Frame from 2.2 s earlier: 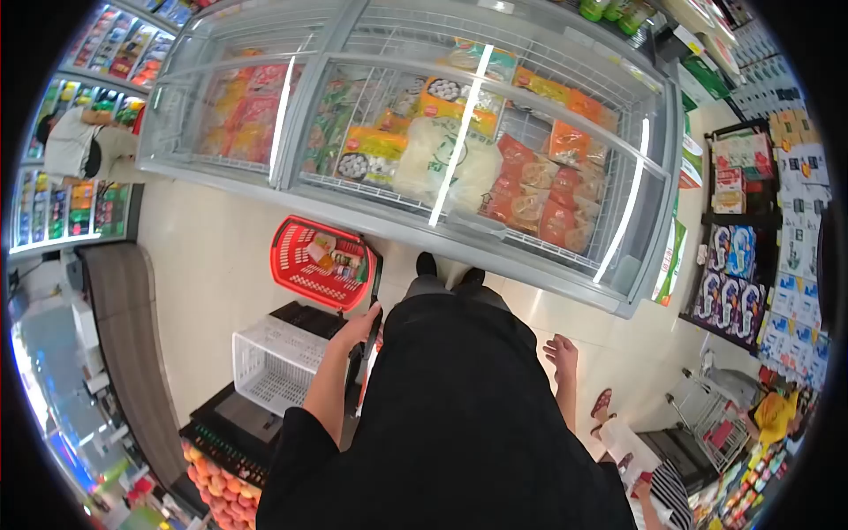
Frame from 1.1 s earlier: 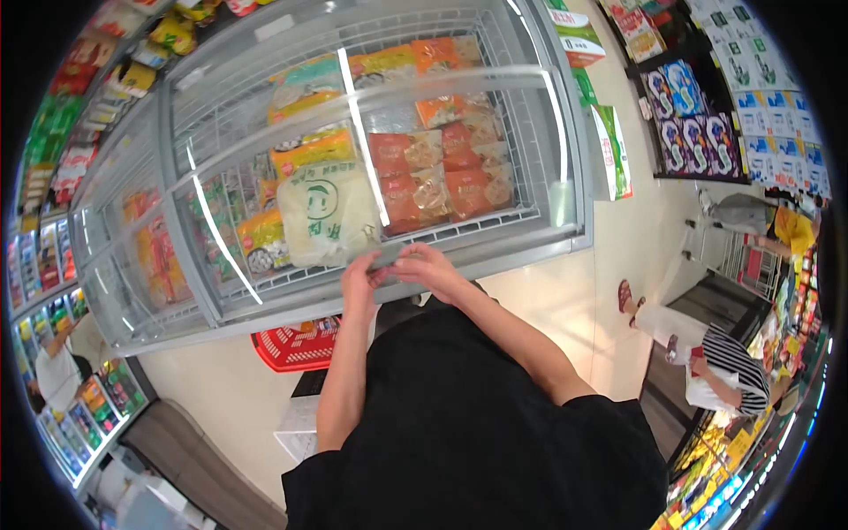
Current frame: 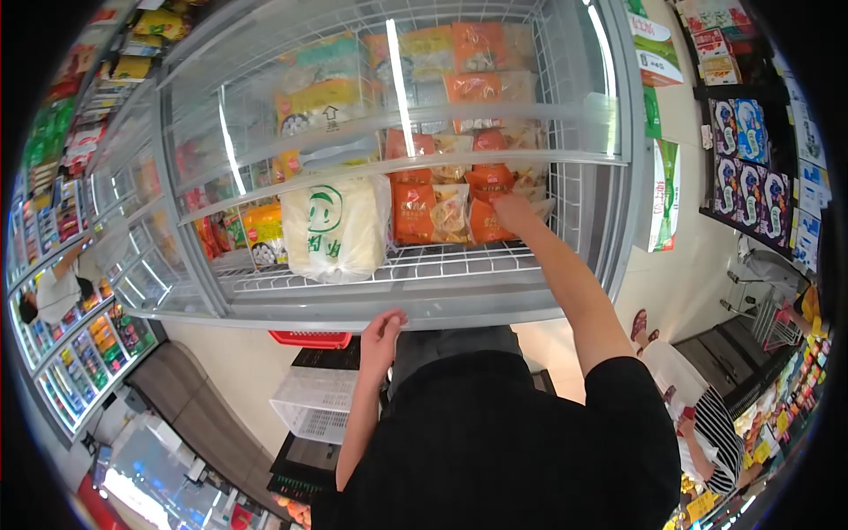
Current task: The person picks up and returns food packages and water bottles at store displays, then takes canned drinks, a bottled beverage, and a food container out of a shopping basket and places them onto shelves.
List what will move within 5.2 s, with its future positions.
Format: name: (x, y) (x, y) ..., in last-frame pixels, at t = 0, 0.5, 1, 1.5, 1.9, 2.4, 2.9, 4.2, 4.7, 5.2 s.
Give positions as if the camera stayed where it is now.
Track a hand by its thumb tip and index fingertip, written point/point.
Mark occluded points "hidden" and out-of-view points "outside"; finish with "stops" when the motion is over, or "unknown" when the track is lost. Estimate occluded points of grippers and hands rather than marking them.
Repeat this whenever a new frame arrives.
dark orange bag of chicken soup wontons: (506, 199) (444, 310) (368, 388) (412, 439) (419, 446) (452, 435) (410, 447) (441, 309) (486, 216) (504, 211)
left hand: (395, 320)/(400, 311) (410, 344)/(393, 316) (357, 433)/(368, 408) (344, 480)/(345, 455) (348, 493)/(362, 468) (344, 474)/(356, 435) (424, 429)/(388, 418) (428, 333)/(434, 304) (453, 239)/(453, 230) (445, 218)/(436, 204)
right hand: (499, 211)/(503, 211) (486, 366)/(484, 347) (455, 462)/(443, 418) (496, 467)/(488, 440) (517, 452)/(495, 434) (544, 447)/(520, 427) (502, 513)/(491, 488) (464, 371)/(465, 329) (527, 213)/(523, 212) (520, 157)/(522, 154)

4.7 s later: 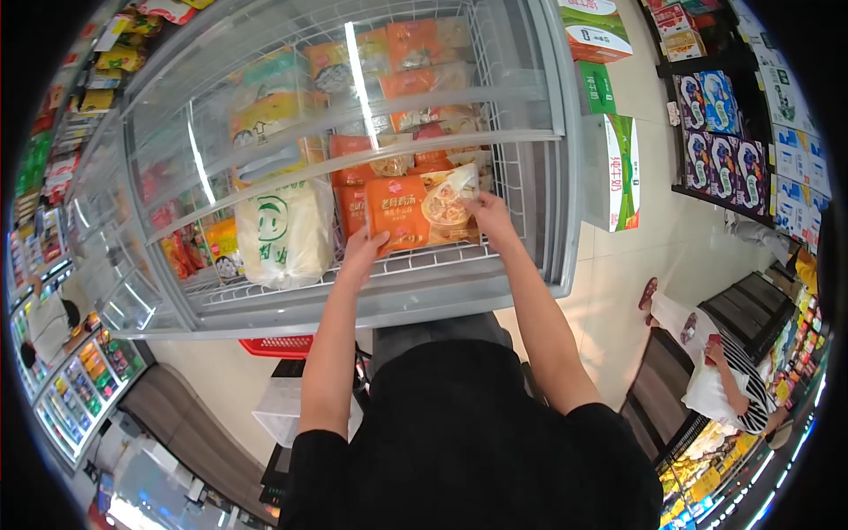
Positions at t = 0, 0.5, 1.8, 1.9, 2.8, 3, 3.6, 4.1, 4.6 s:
dark orange bag of chicken soup wontons: (421, 209) (451, 204) stops
light orange and white bag of wontons: (427, 95) (427, 95) (409, 359) (399, 356) (394, 349) (398, 349) (360, 361) (357, 358) (351, 376)
left hand: (389, 236)/(390, 226) (387, 216)/(379, 203) (341, 374)/(352, 349) (334, 394)/(336, 368) (312, 403)/(337, 381) (317, 405)/(336, 380) (330, 394)/(385, 376) (274, 424)/(308, 397) (284, 435)/(292, 415)
right hand: (463, 202)/(462, 202) (458, 148)/(461, 145) (435, 434)/(428, 402) (442, 430)/(435, 393) (473, 368)/(468, 369) (482, 370)/(473, 370) (417, 412)/(407, 344) (407, 422)/(393, 396) (406, 445)/(395, 418)

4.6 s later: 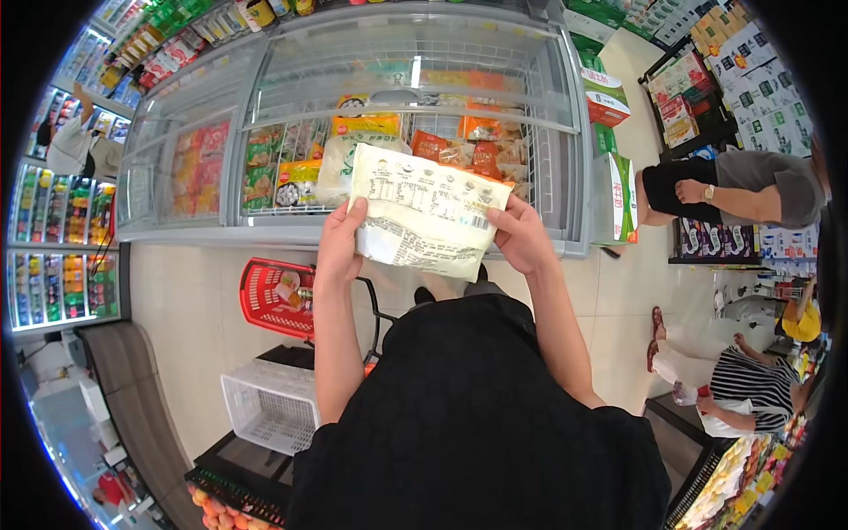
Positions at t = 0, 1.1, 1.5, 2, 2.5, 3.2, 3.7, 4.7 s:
sliding glass freezer lid: (411, 69) (411, 69) (411, 69) (411, 69) (411, 69) (400, 72) (392, 141) (410, 154)
light orange and white bag of wontons: (427, 212) (461, 157) (479, 144) (489, 119) stops
left hand: (364, 199)/(378, 193) (449, 144)/(452, 145) (452, 141)/(452, 141) (453, 149)/(451, 147) (377, 260)/(379, 259) (399, 103)/(394, 88) (395, 181)/(387, 181) (401, 343)/(392, 347)
right hand: (494, 204)/(484, 191) (507, 156)/(497, 162) (509, 137)/(511, 138) (504, 134)/(507, 135) (496, 177)/(497, 178) (482, 127)/(482, 110) (471, 222)/(477, 203) (566, 421)/(564, 425)

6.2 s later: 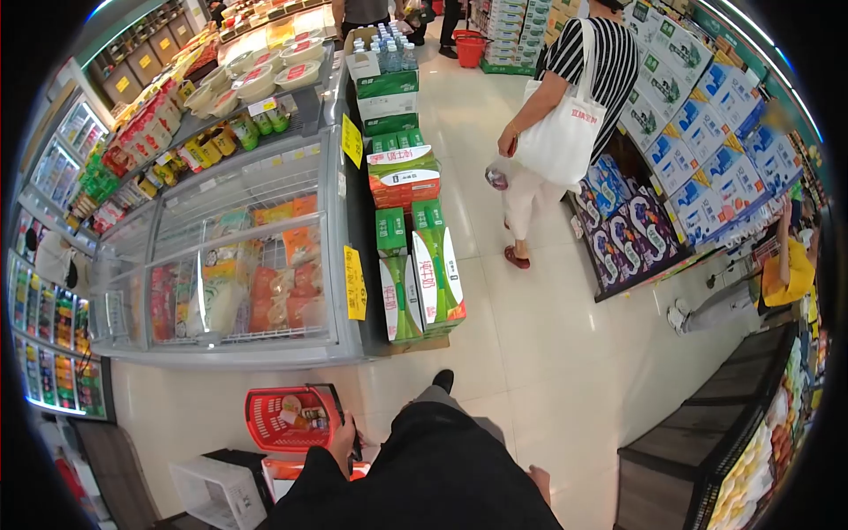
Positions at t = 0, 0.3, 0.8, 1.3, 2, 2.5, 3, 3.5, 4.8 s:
red wheeled shopping basket: (292, 417) (302, 416) (346, 416) (371, 414) (364, 412) stops
left hand: (347, 411)/(360, 434) (340, 416)/(359, 437) (401, 425)/(410, 444) (367, 413)/(383, 429) (353, 415)/(369, 429) (346, 414)/(366, 432) (397, 423)/(402, 440) (408, 423)/(412, 439) (419, 414)/(429, 432)
right hand: (527, 475)/(529, 472) (544, 428)/(540, 428) (594, 360)/(591, 363) (571, 355)/(569, 356) (537, 356)/(536, 357) (528, 365)/(528, 369) (518, 357)/(520, 363) (531, 369)/(531, 371) (558, 393)/(557, 395)

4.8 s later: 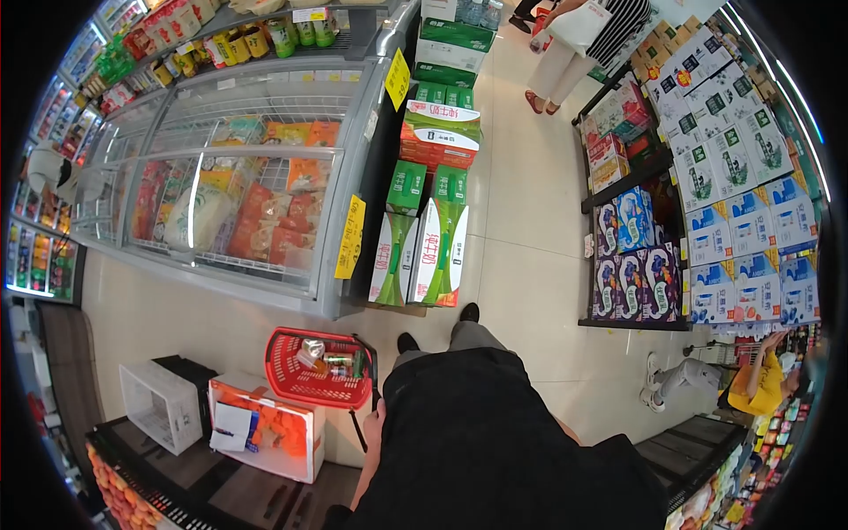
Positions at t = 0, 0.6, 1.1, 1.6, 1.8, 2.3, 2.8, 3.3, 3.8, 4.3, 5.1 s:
red wheeled shopping basket: (321, 368) (389, 356) (497, 338) (492, 326) (498, 316) (533, 270) (576, 185) (563, 125) (551, 106) (555, 88) (531, 76)
left hand: (379, 399)/(383, 417) (450, 391)/(449, 416) (540, 367)/(549, 378) (534, 362)/(541, 371) (541, 349)/(548, 359) (574, 278)/(580, 287) (589, 184)/(595, 189) (566, 119)/(573, 123) (554, 99)/(561, 103) (553, 78)/(557, 89) (536, 72)/(544, 78)
right hand: (519, 416)/(517, 417) (579, 361)/(575, 363) (606, 321)/(602, 324) (619, 261)/(615, 266) (620, 234)/(620, 237) (610, 173)/(612, 176) (615, 151)/(615, 155) (601, 115)/(600, 120) (583, 87)/(583, 89) (568, 56)/(567, 60) (552, 41)/(552, 44)

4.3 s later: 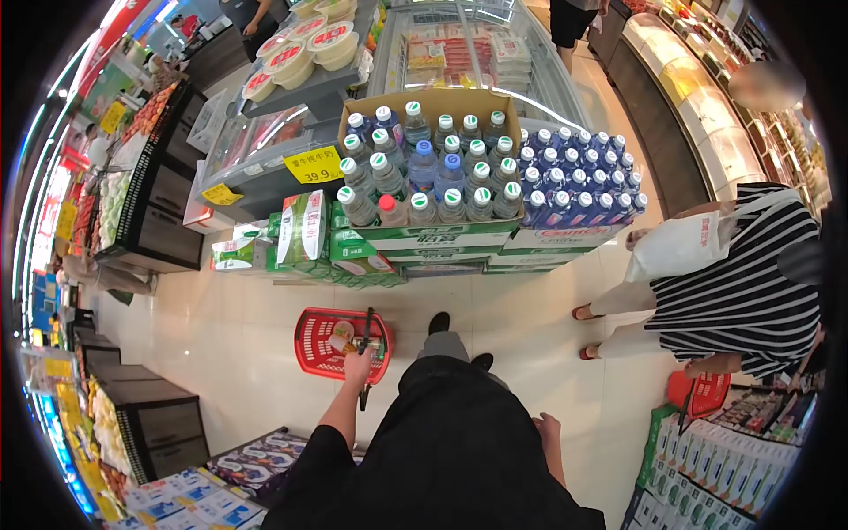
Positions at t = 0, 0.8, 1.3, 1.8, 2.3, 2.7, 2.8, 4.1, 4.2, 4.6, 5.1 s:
red wheeled shopping basket: (343, 344) (358, 310) (379, 314) (452, 347) (485, 345) (474, 323) (473, 320) (456, 357) (447, 355) (420, 345) (401, 349)
left hand: (370, 347)/(368, 358) (377, 320)/(377, 336) (388, 312)/(384, 316) (465, 333)/(458, 346) (494, 335)/(495, 348) (495, 323)/(491, 343) (497, 327)/(496, 351) (517, 366)/(511, 379) (506, 363)/(500, 377) (467, 354)/(460, 371) (469, 359)/(464, 369)
right hand: (543, 413)/(539, 413) (545, 374)/(541, 376) (551, 390)/(546, 392) (579, 439)/(576, 442) (591, 432)/(590, 432) (629, 389)/(624, 390) (628, 382)/(623, 384) (642, 380)/(642, 377) (637, 378)/(636, 377) (633, 390)/(631, 392) (632, 392)/(630, 394)

